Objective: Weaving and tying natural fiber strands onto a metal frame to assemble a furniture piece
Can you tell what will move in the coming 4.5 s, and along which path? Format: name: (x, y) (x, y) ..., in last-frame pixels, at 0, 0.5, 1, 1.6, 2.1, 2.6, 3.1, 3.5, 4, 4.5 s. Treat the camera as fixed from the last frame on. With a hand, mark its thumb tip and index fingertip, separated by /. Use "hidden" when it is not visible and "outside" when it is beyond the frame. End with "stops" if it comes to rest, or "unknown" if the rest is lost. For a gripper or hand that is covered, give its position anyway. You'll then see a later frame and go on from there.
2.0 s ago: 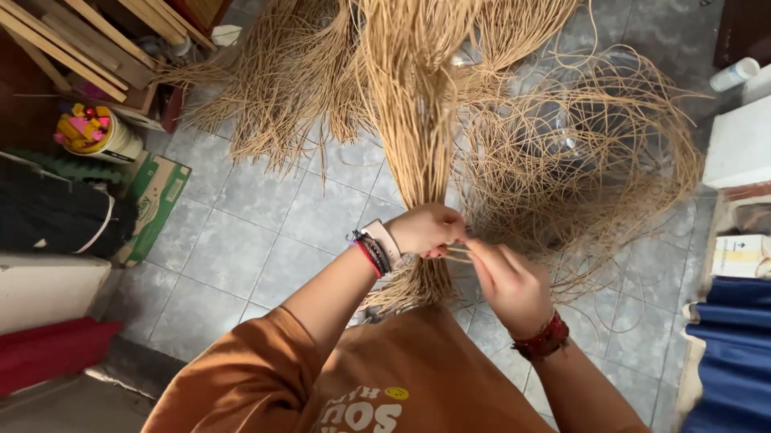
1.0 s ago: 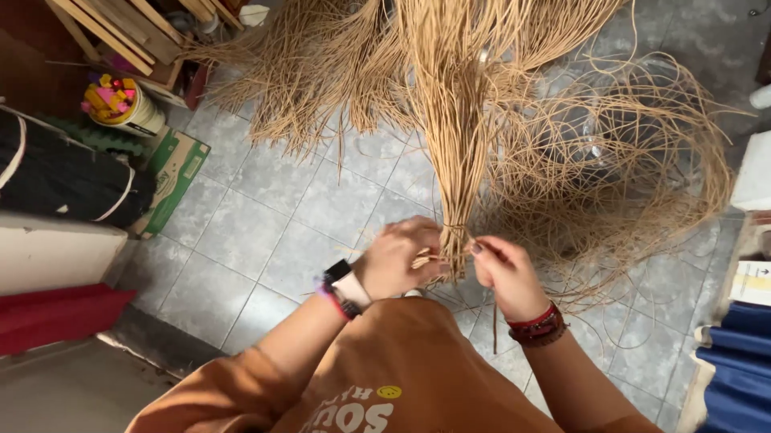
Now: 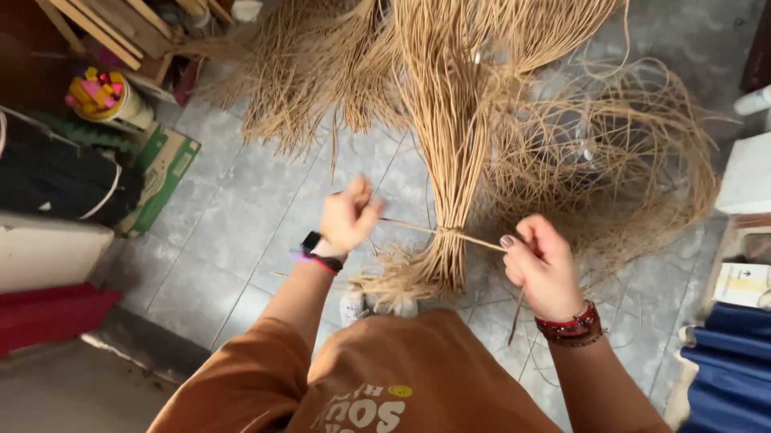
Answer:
long bundle of tan fiber strands: (451, 162) (426, 159) (394, 167) (337, 141) (318, 124) (314, 127) (331, 112) (355, 106) (349, 116) (339, 127)
short tan fiber cord: (451, 232) (438, 218) (398, 171) (349, 126) (330, 98) (316, 109) (355, 77) (364, 71) (369, 84) (357, 102)
left hand: (381, 202)/(366, 206) (440, 223)/(429, 216) (361, 276)/(352, 250) (288, 236)/(289, 214) (251, 222)/(253, 197) (240, 212)/(244, 213) (224, 244)/(228, 270) (227, 260)/(221, 258) (237, 259)/(230, 254) (284, 196)/(282, 189)
right hand: (505, 238)/(524, 242) (470, 252)/(478, 230) (387, 197)/(376, 195) (340, 142)/(334, 144) (322, 112)/(309, 116) (305, 123)/(299, 123) (339, 83)/(332, 89) (346, 73)/(340, 80) (351, 87)/(343, 93) (345, 107)/(335, 114)

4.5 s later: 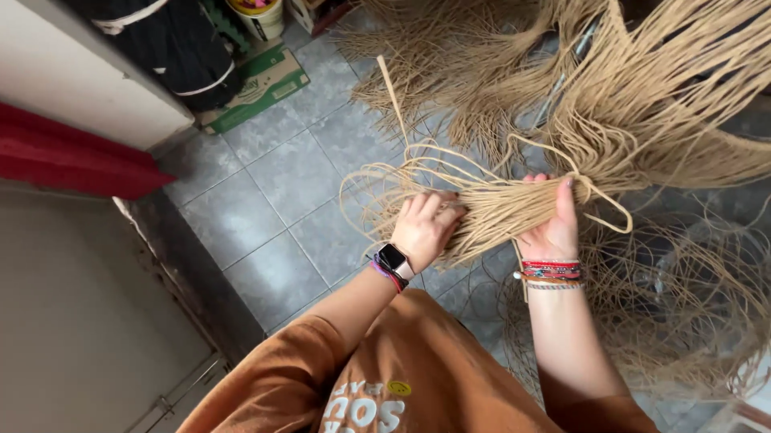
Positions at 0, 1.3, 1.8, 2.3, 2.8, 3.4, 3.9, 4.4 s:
long bundle of tan fiber strands: (554, 195) (513, 180) (535, 185) (527, 196) (514, 193) (523, 194) (528, 192) (522, 183)
short tan fiber cord: (584, 183) (528, 170) (593, 161) (570, 169) (563, 166) (566, 164) (565, 163) (542, 170)
left hand: (457, 223)/(458, 215) (435, 233)/(430, 204) (316, 210)/(338, 199) (364, 203)/(361, 199) (312, 236)/(288, 201) (377, 228)/(375, 235) (342, 219)/(344, 212) (335, 200)/(332, 207)
right hand: (570, 181)/(548, 177) (481, 196)/(474, 185) (561, 168)/(544, 167) (537, 178)/(526, 180) (529, 172)/(522, 175) (536, 176)/(525, 177) (533, 179)/(523, 179) (503, 185)/(492, 178)

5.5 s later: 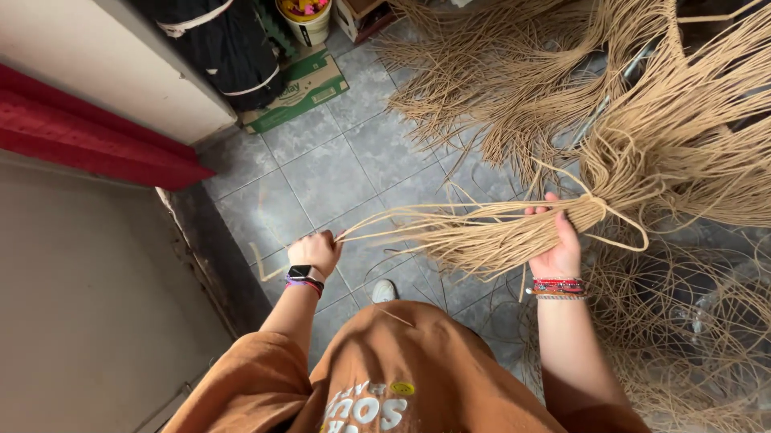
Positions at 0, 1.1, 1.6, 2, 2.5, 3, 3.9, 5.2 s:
long bundle of tan fiber strands: (569, 219) (577, 237) (575, 239) (557, 228) (527, 176) (513, 204) (579, 286) (595, 329)
short tan fiber cord: (599, 204) (608, 215) (612, 223) (582, 217) (539, 166) (574, 192) (635, 258) (641, 286)
left hand: (341, 241)/(330, 251) (433, 275)/(437, 268) (367, 248)/(366, 244) (439, 284)/(441, 215) (472, 256)/(465, 253) (498, 292)/(493, 287) (539, 371)/(536, 352) (538, 407)/(513, 372)
right hand: (564, 213)/(551, 197) (581, 241)/(568, 238) (578, 234)/(569, 230) (538, 220)/(532, 215) (515, 259)/(509, 235) (485, 367)/(492, 353) (532, 408)/(541, 379) (525, 371)/(523, 345)

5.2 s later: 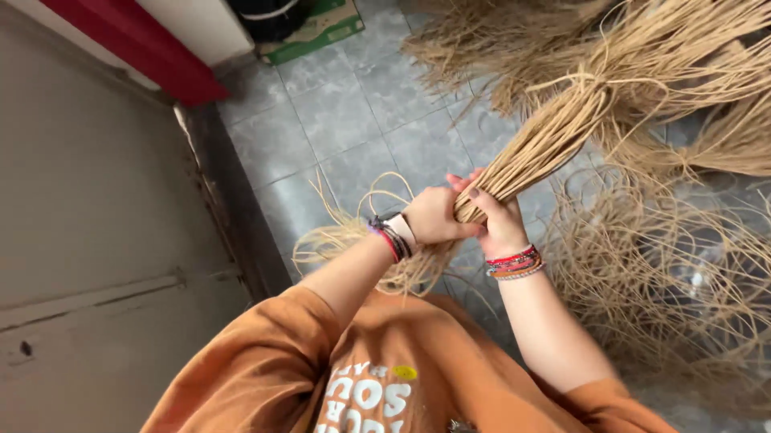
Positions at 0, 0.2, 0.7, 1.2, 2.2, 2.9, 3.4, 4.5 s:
long bundle of tan fiber strands: (542, 142) (523, 127) (483, 74) (482, 81) (458, 69) (452, 53) (461, 84) (455, 75)
short tan fiber cord: (585, 82) (561, 49) hidden hidden hidden hidden hidden hidden
left hand: (482, 227)/(465, 206) (424, 193)/(417, 173) (338, 149)/(333, 143) (283, 133)/(292, 133) (335, 131)/(339, 109) (334, 81)/(336, 65) (330, 118)/(328, 136) (303, 130)/(303, 131)
right hand: (471, 188)/(474, 172) (483, 143)/(480, 142) (497, 50)/(497, 59) (495, 54)/(501, 66) (444, 68)/(436, 70) (476, 47)/(469, 48) (481, 62)/(476, 71) (482, 60)/(478, 74)

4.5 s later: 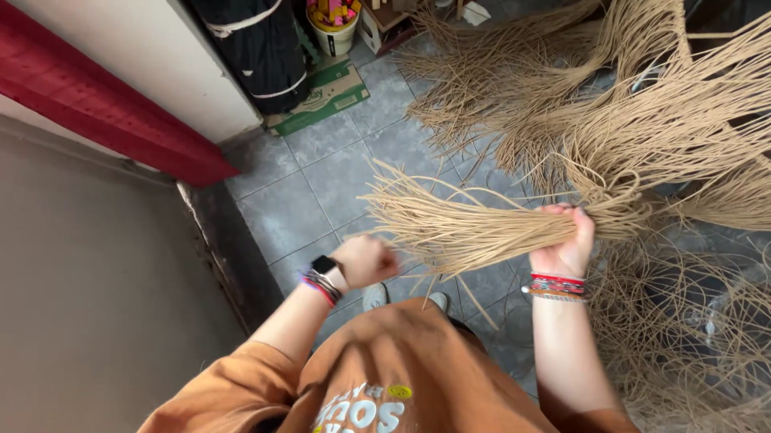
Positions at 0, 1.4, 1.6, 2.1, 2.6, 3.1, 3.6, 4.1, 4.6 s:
long bundle of tan fiber strands: (554, 226) (543, 221) (527, 204) (496, 184) (525, 174) (586, 174) (570, 104) (692, 93) (692, 93)
left hand: (393, 269)/(389, 267) (472, 274)/(470, 209) (462, 266)/(460, 221) (438, 275)/(439, 284) (530, 206)/(526, 205) (514, 167)/(532, 156) (500, 107)/(504, 89) (709, 109)/(724, 114) outside
right hand: (576, 209)/(571, 218) (545, 221)/(530, 211) (535, 225)/(522, 234) (488, 216)/(460, 209) (439, 263)/(442, 238) (657, 149)/(626, 144) (590, 80)/(592, 73) (738, 141)/(752, 133) outside

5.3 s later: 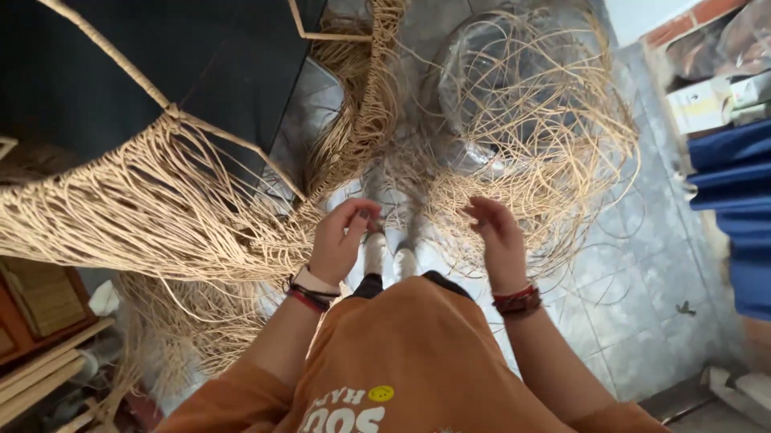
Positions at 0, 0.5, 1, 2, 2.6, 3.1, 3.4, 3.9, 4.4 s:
long single tan fiber strand: hidden hidden hidden hidden (567, 98) (596, 77) (708, 52) (754, 89) outside
left hand: (363, 218)/(380, 213) (398, 188)/(412, 188) (453, 151)/(465, 154) (741, 116)/(742, 120) (623, 85)/(627, 96) (611, 82)/(615, 94) (692, 87)/(683, 108) (755, 98)/(739, 122) outside
right hand: (484, 231)/(480, 203) (533, 222)/(536, 199) (554, 178)/(553, 159) (716, 143)/(714, 123) (572, 103)/(566, 108) (602, 81)/(586, 83) (716, 64)/(695, 69) outside outside

